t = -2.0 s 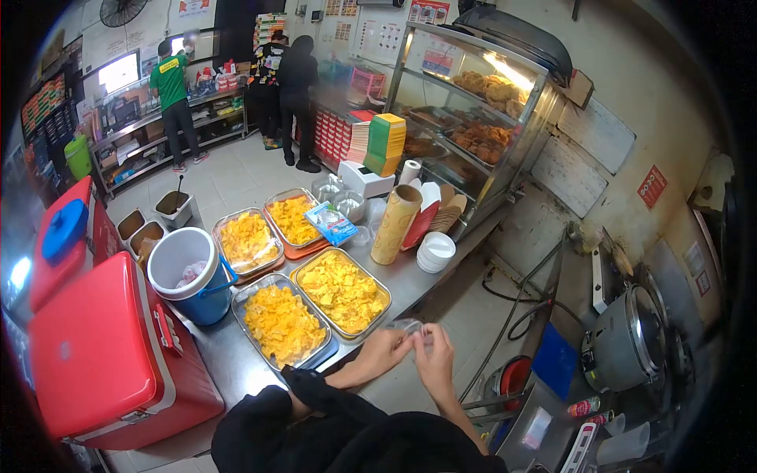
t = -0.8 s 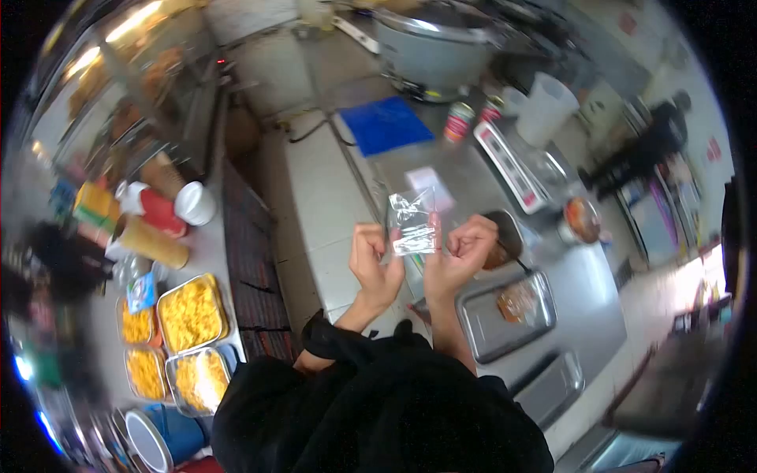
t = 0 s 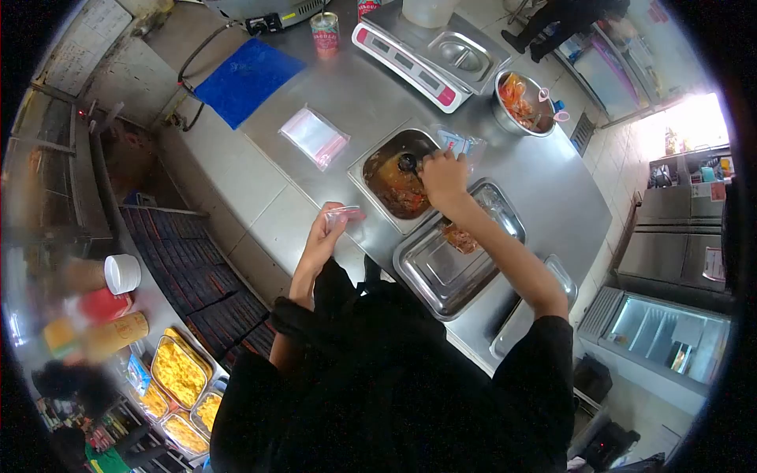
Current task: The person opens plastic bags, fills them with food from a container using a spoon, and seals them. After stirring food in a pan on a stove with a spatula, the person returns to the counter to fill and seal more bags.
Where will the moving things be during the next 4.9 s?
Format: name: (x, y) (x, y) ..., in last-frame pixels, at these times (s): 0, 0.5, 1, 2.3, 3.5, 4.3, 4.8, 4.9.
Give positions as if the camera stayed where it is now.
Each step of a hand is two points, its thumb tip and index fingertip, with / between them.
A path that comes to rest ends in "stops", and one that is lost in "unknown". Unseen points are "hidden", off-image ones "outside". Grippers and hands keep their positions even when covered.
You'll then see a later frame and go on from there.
small clear zip bag: (343, 218) (349, 212) (349, 211) (382, 195) (405, 177) (410, 162) stops
long black spoon: (409, 162) (401, 157) (398, 171) (446, 188) (476, 203) (453, 204) (449, 225) (448, 230)
left hand: (347, 217)/(347, 211) (351, 210)/(361, 202) (343, 204)/(350, 194) (387, 187)/(384, 165) (413, 176)/(399, 142) (413, 170)/(393, 149) (405, 167)/(388, 162) (403, 167)/(390, 164)
right hand: (426, 176)/(433, 169) (407, 180)/(416, 176) (416, 184)/(414, 180) (452, 189)/(445, 181) (479, 213)/(473, 197) (447, 195)/(447, 190) (432, 169)/(419, 168) (435, 168)/(427, 166)

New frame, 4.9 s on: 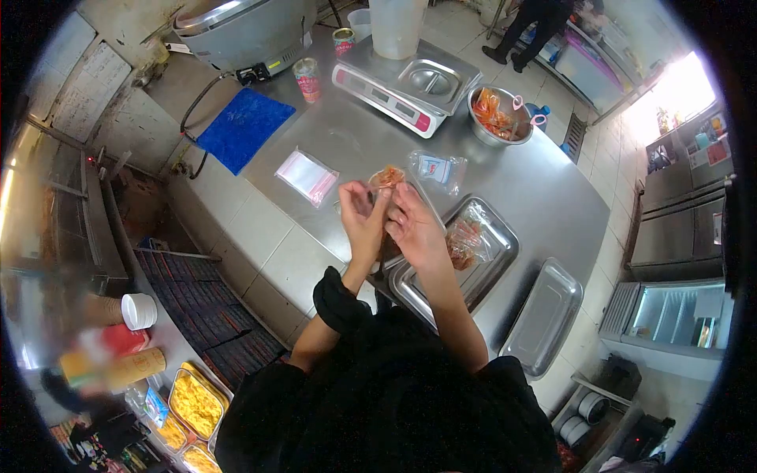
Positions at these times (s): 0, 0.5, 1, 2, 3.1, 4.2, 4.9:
small clear zip bag: (384, 183) (383, 198) (385, 188) (385, 198) (396, 234) hidden hidden
small clear zip bag: hidden hidden hidden hidden hidden (382, 233) (301, 246)
long black spoon: (396, 236) (384, 258) stops
left hand: (377, 193)/(365, 192) (371, 200)/(376, 196) (376, 190)/(379, 190) (375, 188)/(377, 189) (386, 216)/(382, 214) (378, 222)/(379, 197) (311, 251)/(309, 269)
right hand: (405, 190)/(398, 189) (404, 202)/(400, 197) (400, 187)/(399, 184) (405, 196)/(405, 187) (403, 223)/(403, 214) (413, 211)/(415, 201) (320, 276)/(325, 252)

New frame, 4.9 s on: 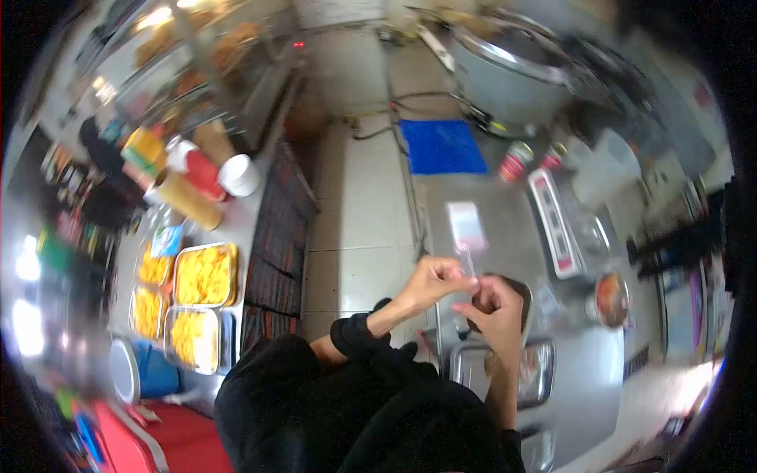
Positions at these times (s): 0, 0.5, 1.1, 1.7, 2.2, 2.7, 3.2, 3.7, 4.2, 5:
small clear zip bag: (468, 270) (399, 264) (211, 280) (294, 279) (445, 320) (456, 303) (459, 309) (456, 304) (462, 314) (497, 291)
long black spoon: (550, 318) (550, 318) (550, 318) (550, 318) (550, 318) (521, 296) (508, 307) (526, 303) (507, 301) (551, 303)
left hand: (469, 279)/(456, 288) (393, 280)/(386, 284) (198, 283)/(205, 286) (287, 283)/(271, 295) (448, 332)/(458, 315) (457, 290)/(463, 289) (460, 297)/(467, 304) (458, 297)/(465, 303) (464, 308)/(473, 309) (501, 299)/(513, 280)
right hand: (464, 299)/(481, 287) (410, 267)/(416, 269) (223, 278)/(222, 271) (304, 292)/(316, 301) (492, 324)/(496, 323) (505, 314)/(507, 314) (485, 318)/(485, 317) (512, 322)/(511, 317) (495, 317)/(494, 314) (549, 311)/(546, 305)

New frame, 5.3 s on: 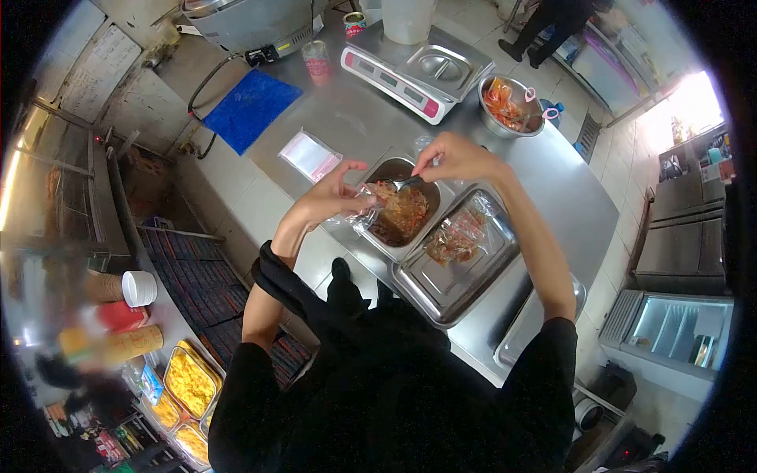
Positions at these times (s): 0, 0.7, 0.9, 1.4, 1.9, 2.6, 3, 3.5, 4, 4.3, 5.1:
small clear zip bag: (364, 206) (392, 188) (389, 178) (379, 171) (374, 173) (374, 174) (392, 170) (389, 189) (399, 212) (422, 237) (434, 272)
long black spoon: (406, 182) (402, 167) (406, 155) (420, 199) (418, 203) (414, 210) stops
left hand: (375, 202)/(367, 170) (398, 179)/(377, 137) (397, 175)/(373, 133) (387, 174)/(356, 139) (380, 177)/(348, 165) (362, 175)/(364, 171) (372, 164)/(365, 150) (366, 177)/(371, 178) (405, 196)/(399, 198) (421, 231)/(419, 232) (174, 334)/(191, 314)
right hand: (425, 179)/(418, 174) (448, 182)/(438, 173) (456, 180)/(449, 168) (445, 197)/(445, 192) (398, 168)/(391, 171) (385, 176)/(385, 171) (403, 153)/(410, 156) (409, 192)/(407, 183) (421, 207)/(421, 200) (483, 262)/(488, 260) (333, 157)/(331, 151)

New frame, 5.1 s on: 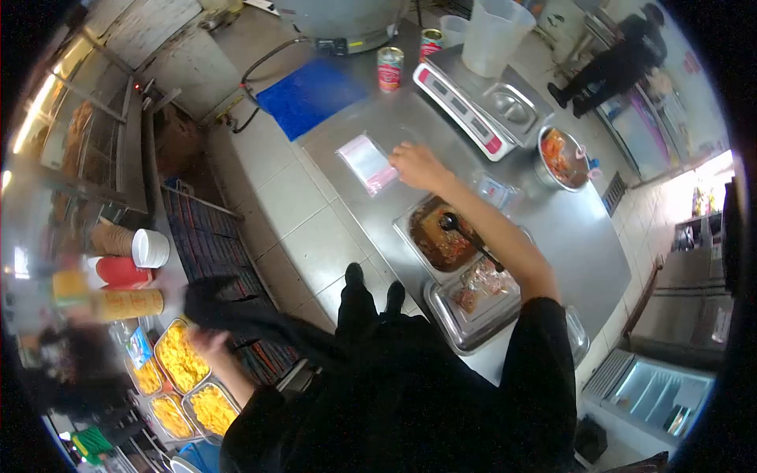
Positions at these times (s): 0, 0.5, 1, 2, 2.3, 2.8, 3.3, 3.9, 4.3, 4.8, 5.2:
small clear zip bag: hidden hidden hidden hidden (393, 154) (405, 185) (423, 216) (445, 205) (442, 221) (456, 228) (372, 218)
long black spoon: (467, 239) (467, 239) (467, 239) (467, 239) (467, 239) (467, 239) hidden hidden hidden hidden (451, 223)
pack of zip bags: (368, 163) (365, 168) (363, 168) (370, 173) (383, 174) (382, 166) stops
left hand: (194, 313)/(218, 297) (376, 181)/(338, 152) (369, 178)/(357, 154) (387, 180)/(370, 149) (385, 177)/(373, 141) (395, 176)/(406, 184) (421, 224)/(410, 228) (423, 211)/(433, 212) (434, 221)/(415, 222) (461, 239)/(463, 197) (383, 217)/(382, 209)
right hand: (399, 170)/(398, 163) (368, 164)/(364, 164) (373, 168)/(369, 161) (372, 169)/(372, 166) (400, 149)/(402, 142) (416, 188)/(414, 179) (436, 221)/(442, 224) (471, 209)/(477, 203) (447, 261)/(455, 258) (465, 227)/(473, 220) (467, 237)/(472, 234)

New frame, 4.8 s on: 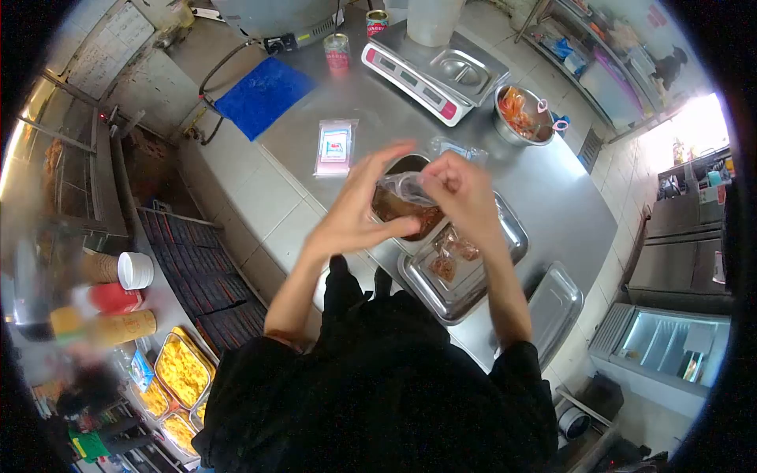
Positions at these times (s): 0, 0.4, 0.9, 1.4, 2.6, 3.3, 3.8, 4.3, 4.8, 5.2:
small clear zip bag: (405, 188) (333, 199) (356, 198) (362, 206) (382, 187) (405, 174) (416, 161) (390, 162) (386, 157) (393, 155)
long black spoon: hidden (413, 193) (417, 196) (401, 203) (430, 170) (429, 146) (447, 135) (452, 162) (415, 229) (415, 229)
left hand: (407, 197)/(402, 154) (343, 196)/(341, 189) (368, 199)/(366, 185) (376, 208)/(370, 191) (388, 178)/(385, 185) (404, 166)/(406, 158) (414, 161)/(418, 151) (395, 164)/(387, 153) (392, 166)/(375, 166) (385, 165)/(382, 163)
right hand: (413, 185)/(421, 179) (432, 203)/(437, 200) (437, 222)/(437, 222) (413, 213)/(407, 207) (447, 172)/(440, 166) (465, 166)/(450, 155) (488, 162)/(479, 153) (472, 182)/(468, 180) (409, 163)/(401, 169) (406, 170)/(402, 171)

